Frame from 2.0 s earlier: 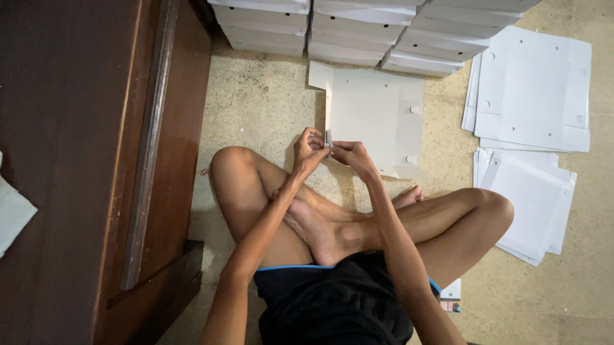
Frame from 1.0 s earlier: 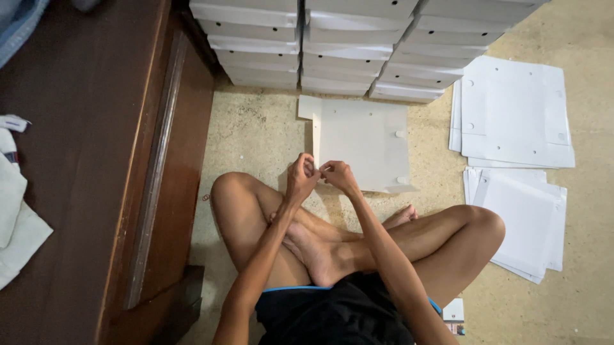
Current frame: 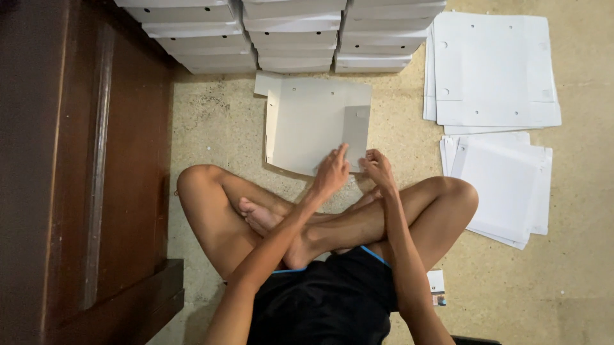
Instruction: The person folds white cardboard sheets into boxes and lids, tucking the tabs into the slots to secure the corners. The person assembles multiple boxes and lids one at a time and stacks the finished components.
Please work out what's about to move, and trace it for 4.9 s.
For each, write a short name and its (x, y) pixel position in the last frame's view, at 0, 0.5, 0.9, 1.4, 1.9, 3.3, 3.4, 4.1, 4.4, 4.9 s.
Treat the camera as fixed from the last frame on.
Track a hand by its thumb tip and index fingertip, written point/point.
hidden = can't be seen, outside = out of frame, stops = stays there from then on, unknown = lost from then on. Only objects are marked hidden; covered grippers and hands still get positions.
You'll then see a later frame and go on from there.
deep white cardboard box: (315, 126) (310, 126) (311, 126) (310, 127) (312, 155) (323, 157) stops
left hand: (347, 163)/(348, 147) (346, 147)/(342, 147) (343, 151)/(335, 162) (344, 164)/(341, 166) (345, 191)/(345, 183) (354, 127)/(356, 106) (355, 136)/(356, 114) (359, 151)/(361, 135) (360, 150)/(363, 135) (361, 156)/(366, 129)
right hand: (362, 161)/(363, 156) (346, 164)/(354, 153) (345, 166)/(352, 157) (350, 160)/(351, 160) (346, 160)/(352, 167) (362, 149)/(362, 141) (363, 145)/(361, 141) (365, 138)/(364, 142) stops

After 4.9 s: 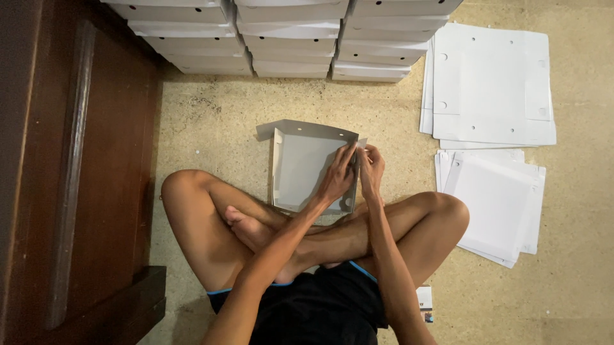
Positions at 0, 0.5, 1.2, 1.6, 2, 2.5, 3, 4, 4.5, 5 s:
deep white cardboard box: (313, 169) (313, 169) (314, 170) (317, 171) (307, 170) (303, 172) (298, 175) (299, 177) (298, 178) (303, 176)
left hand: (352, 168)/(358, 142) (352, 175)/(357, 141) (353, 173)/(356, 144) (344, 165)/(333, 137) (272, 146)/(271, 142) (268, 150)/(265, 151) (266, 148)/(265, 149) (271, 153)/(270, 155) (269, 150)/(264, 153) (265, 150)/(263, 153)
right hand: (358, 147)/(357, 150) (354, 148)/(355, 147) (357, 149)/(355, 147) (360, 151)/(369, 145) (269, 132)/(262, 122) (284, 116)/(281, 121) (269, 151)/(271, 140) (271, 155)/(270, 146) (274, 149)/(273, 146) (276, 147)/(274, 148)

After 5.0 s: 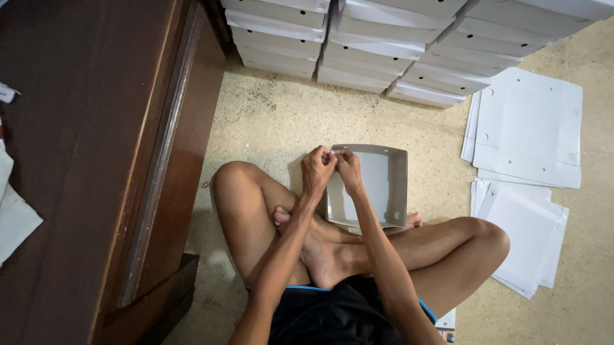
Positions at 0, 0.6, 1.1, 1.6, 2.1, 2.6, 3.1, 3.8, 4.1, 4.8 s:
deep white cardboard box: (366, 186) (308, 138) (274, 105) (306, 90) stops
shallow white cardboard lid: (519, 239) (519, 239) (519, 239) (519, 239) (519, 239) (526, 225) (521, 233) (578, 216) (534, 147) (345, 161)
left hand: (331, 155)/(329, 157) (268, 151)/(260, 135) (241, 136)/(228, 124) (263, 139)/(235, 133) (372, 188)/(360, 169) (528, 282)/(562, 249) (513, 276)/(535, 254) (530, 255)/(559, 241) (528, 151)/(502, 122) (367, 129)/(378, 122)
right hand: (334, 153)/(331, 154) (324, 155)/(322, 149) (393, 188)/(393, 186) (398, 197)/(395, 195) (539, 258)/(540, 256) (537, 267)/(564, 278) (533, 277)/(550, 286) outside (584, 228)/(589, 217) (399, 148)/(400, 140)

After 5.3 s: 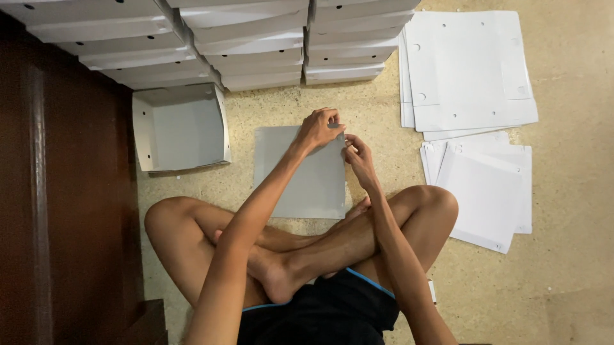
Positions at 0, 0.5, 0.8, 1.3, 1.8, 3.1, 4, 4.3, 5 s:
left hand: (345, 128)/(335, 127) (342, 137)/(345, 128) (343, 143)/(342, 133) (343, 142)/(340, 135) (341, 142)/(340, 136) (345, 140)/(347, 137) (339, 145)/(343, 136) (342, 145)/(344, 135) (345, 199)/(342, 183)

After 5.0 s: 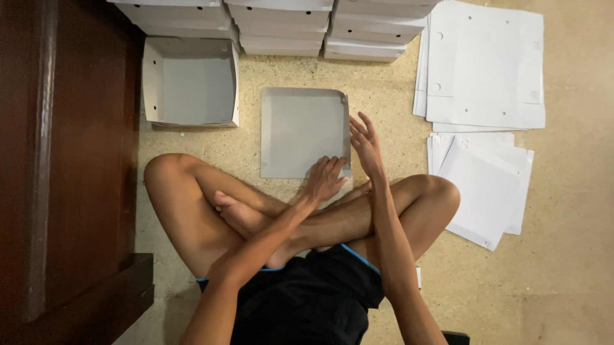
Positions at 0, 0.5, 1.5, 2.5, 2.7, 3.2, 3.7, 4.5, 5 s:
shallow white cardboard lid: (305, 133) (298, 138) (290, 130) (289, 127) (285, 126) (284, 127) (284, 126) (286, 129) (291, 128)
left hand: (348, 178)/(346, 162) (343, 173)/(340, 170) (333, 156)/(334, 154) (327, 149)/(330, 151) (325, 148)/(328, 148) (324, 149)/(325, 152) (328, 147)/(326, 150) (328, 151)/(329, 149) (334, 154)/(336, 150)
right hand: (353, 136)/(360, 112) (350, 140)/(351, 132) (338, 158)/(344, 142) (328, 157)/(332, 148) (328, 158)/(330, 147) (324, 160)/(327, 152) (331, 158)/(332, 147) stops

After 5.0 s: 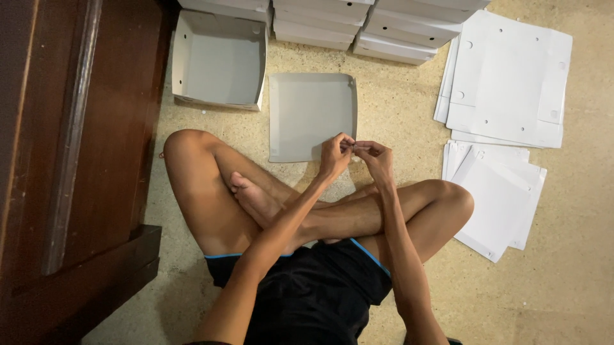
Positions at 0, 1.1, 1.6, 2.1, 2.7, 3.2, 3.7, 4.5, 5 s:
shallow white cardboard lid: (313, 117) (323, 134) (320, 140) (319, 142) (325, 141) (319, 141) (315, 145) stops
left hand: (352, 148)/(354, 144) (349, 185)/(352, 178) (349, 184)/(350, 182) (352, 186)/(353, 178) (300, 119)/(284, 104) (289, 105)/(287, 101) (293, 103)/(294, 103) (294, 103)/(297, 100) (294, 98)/(297, 99)
right hand: (348, 151)/(351, 143) (375, 128)/(376, 127) (371, 124)/(373, 132) (371, 126)/(372, 130) (325, 111)/(325, 91) (299, 90)/(299, 89) (296, 103)/(301, 100) stops

